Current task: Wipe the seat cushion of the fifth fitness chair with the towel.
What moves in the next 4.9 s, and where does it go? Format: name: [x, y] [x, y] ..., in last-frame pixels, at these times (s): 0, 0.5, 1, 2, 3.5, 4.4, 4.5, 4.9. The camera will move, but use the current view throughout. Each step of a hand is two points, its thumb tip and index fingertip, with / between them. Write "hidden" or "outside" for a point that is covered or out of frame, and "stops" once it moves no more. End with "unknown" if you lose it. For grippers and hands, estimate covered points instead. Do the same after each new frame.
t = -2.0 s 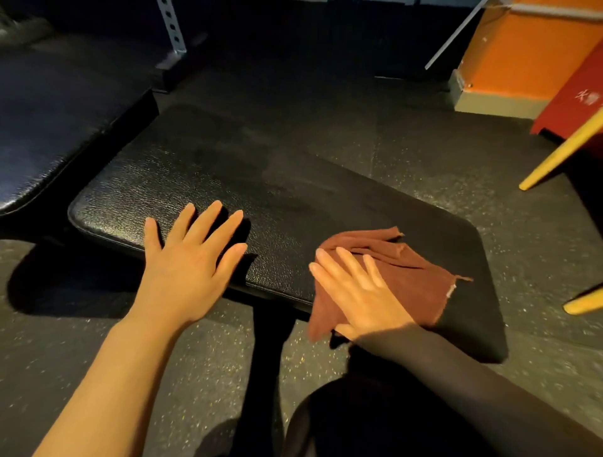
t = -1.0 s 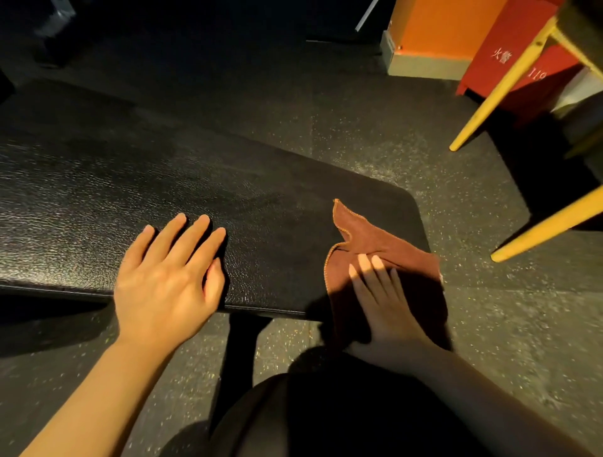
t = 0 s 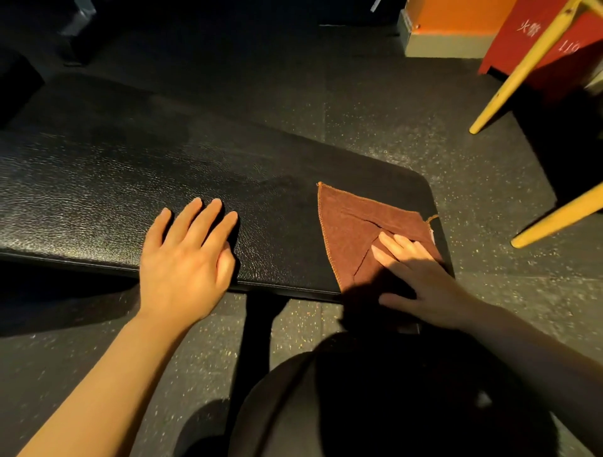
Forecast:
reddish-brown towel: [372, 245] [337, 249] [408, 257] [391, 208] [372, 192] [179, 142] [225, 154] [255, 156]
left hand: [222, 239]/[226, 210] [224, 239]/[225, 211] [300, 236]/[289, 206] [294, 230]/[282, 214] [129, 189]/[113, 173] [111, 188]/[115, 186] [114, 188]/[114, 186] [103, 180]/[107, 182]
right hand: [373, 297]/[374, 257] [292, 295]/[295, 238] [406, 285]/[414, 252] [363, 230]/[371, 201] [337, 176]/[348, 151] [170, 134]/[170, 104] [216, 146]/[216, 117] [190, 150]/[192, 118]

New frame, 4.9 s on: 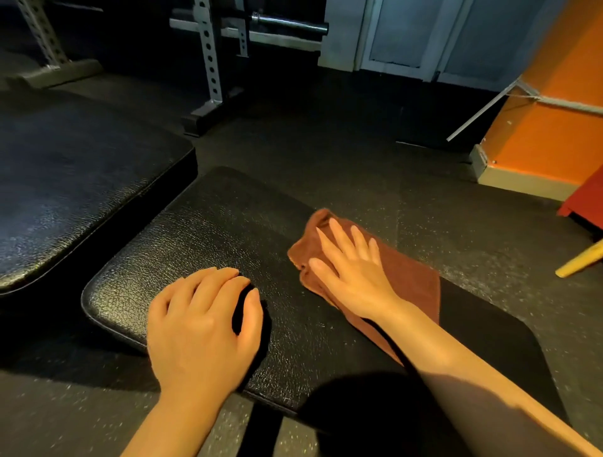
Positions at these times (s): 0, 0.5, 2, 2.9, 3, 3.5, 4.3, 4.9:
reddish-brown towel: [372, 278] [258, 221] [444, 308] [529, 408] [518, 391] [504, 354] [438, 390] [476, 420]
left hand: [245, 284]/[240, 280] [236, 287]/[238, 286] [377, 363]/[367, 333] [387, 375]/[371, 347] [389, 376]/[373, 348] [385, 381]/[376, 351] [336, 359]/[326, 323] [338, 356]/[327, 326]
right hand: [313, 259]/[315, 225] [205, 194]/[210, 167] [450, 306]/[445, 276] [532, 455]/[522, 398] [523, 409]/[508, 369] [493, 368]/[497, 334] outside/[386, 384] outside/[408, 388]

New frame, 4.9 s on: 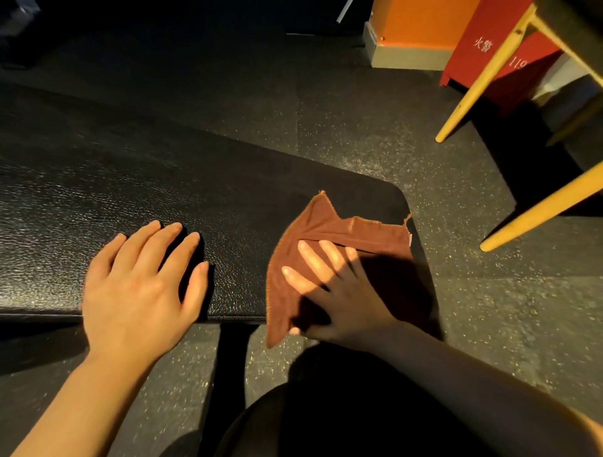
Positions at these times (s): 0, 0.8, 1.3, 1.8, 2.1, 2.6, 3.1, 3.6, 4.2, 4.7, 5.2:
reddish-brown towel: [341, 269] [357, 194] [281, 196] [362, 196] [359, 197] [282, 186] [326, 251] [216, 267] outside outside outside
left hand: [196, 256]/[186, 233] [189, 259]/[192, 244] [196, 258]/[197, 243] [196, 254]/[195, 244] [201, 258]/[202, 244] [202, 256]/[202, 243] [184, 286]/[185, 267] outside/[1, 304] outside outside outside
right hand: [294, 329]/[285, 263] [334, 199]/[344, 170] [211, 197]/[214, 157] [363, 191]/[373, 176] [319, 175]/[326, 156] [210, 172]/[215, 135] [308, 321]/[296, 268] [156, 324]/[93, 263] outside outside outside

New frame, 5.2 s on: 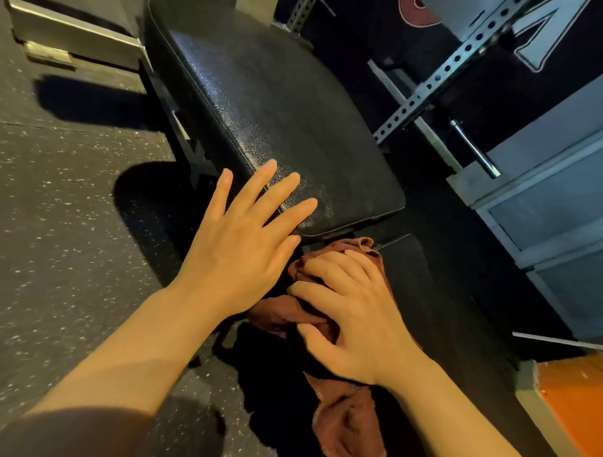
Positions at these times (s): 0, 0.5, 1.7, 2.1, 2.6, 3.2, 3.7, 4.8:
reddish-brown towel: [334, 330] [386, 296] [392, 406] outside outside outside outside outside
left hand: [292, 233]/[303, 198] [290, 233]/[304, 197] [347, 422]/[378, 367] outside outside outside outside outside
right hand: [298, 324]/[290, 293] [371, 234]/[366, 235] outside/[376, 420] outside outside outside outside outside

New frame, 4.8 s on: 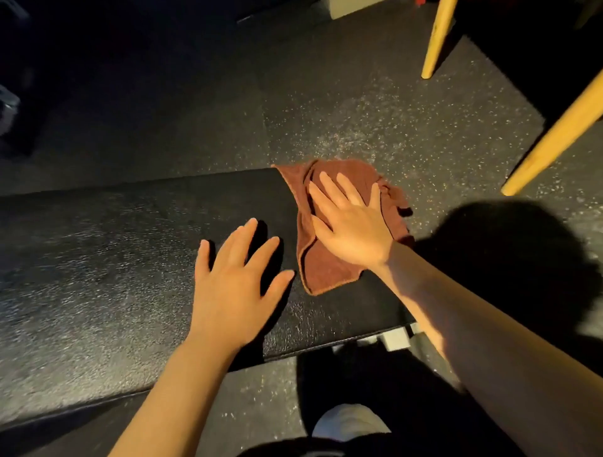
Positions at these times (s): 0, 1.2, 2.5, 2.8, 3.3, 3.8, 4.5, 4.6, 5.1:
reddish-brown towel: [341, 221] outside outside outside outside outside outside outside outside
left hand: [284, 272]/[269, 248] outside outside outside outside outside outside outside outside
right hand: [312, 214]/[311, 183] outside outside outside outside outside outside outside outside

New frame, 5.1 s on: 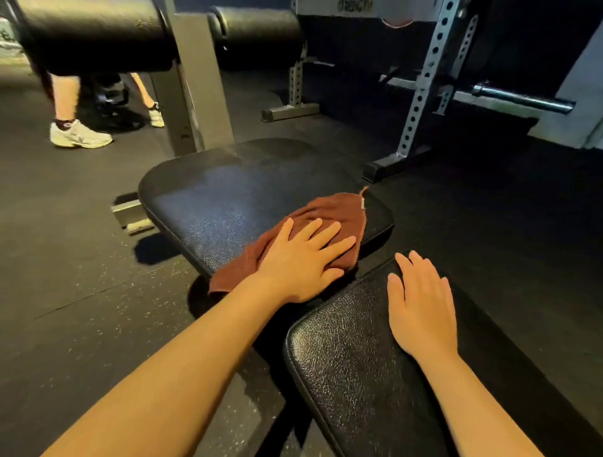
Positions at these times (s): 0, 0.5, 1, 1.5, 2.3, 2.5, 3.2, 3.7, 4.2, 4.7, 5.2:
reddish-brown towel: [301, 243] [245, 248] [249, 257] [245, 261] [198, 221] [188, 220] [195, 212] [169, 214] [169, 223] [204, 186] [230, 168]
left hand: [342, 266]/[351, 233] [280, 283]/[283, 258] [280, 304]/[283, 255] [143, 277]/[164, 272] [121, 266]/[129, 255] [167, 261]/[160, 244] [115, 245]/[114, 232] [105, 252]/[96, 232] [102, 232]/[112, 220] [160, 175]/[168, 169] [200, 182]/[191, 164]
right hand: [394, 274]/[399, 250] [260, 222]/[254, 195] [270, 217]/[266, 209] [214, 303]/[242, 245] [137, 207]/[157, 158] [124, 182]/[163, 149] [138, 208]/[146, 162] [116, 207]/[112, 203] [126, 201]/[145, 204] [194, 150]/[201, 153] [215, 157]/[229, 148]

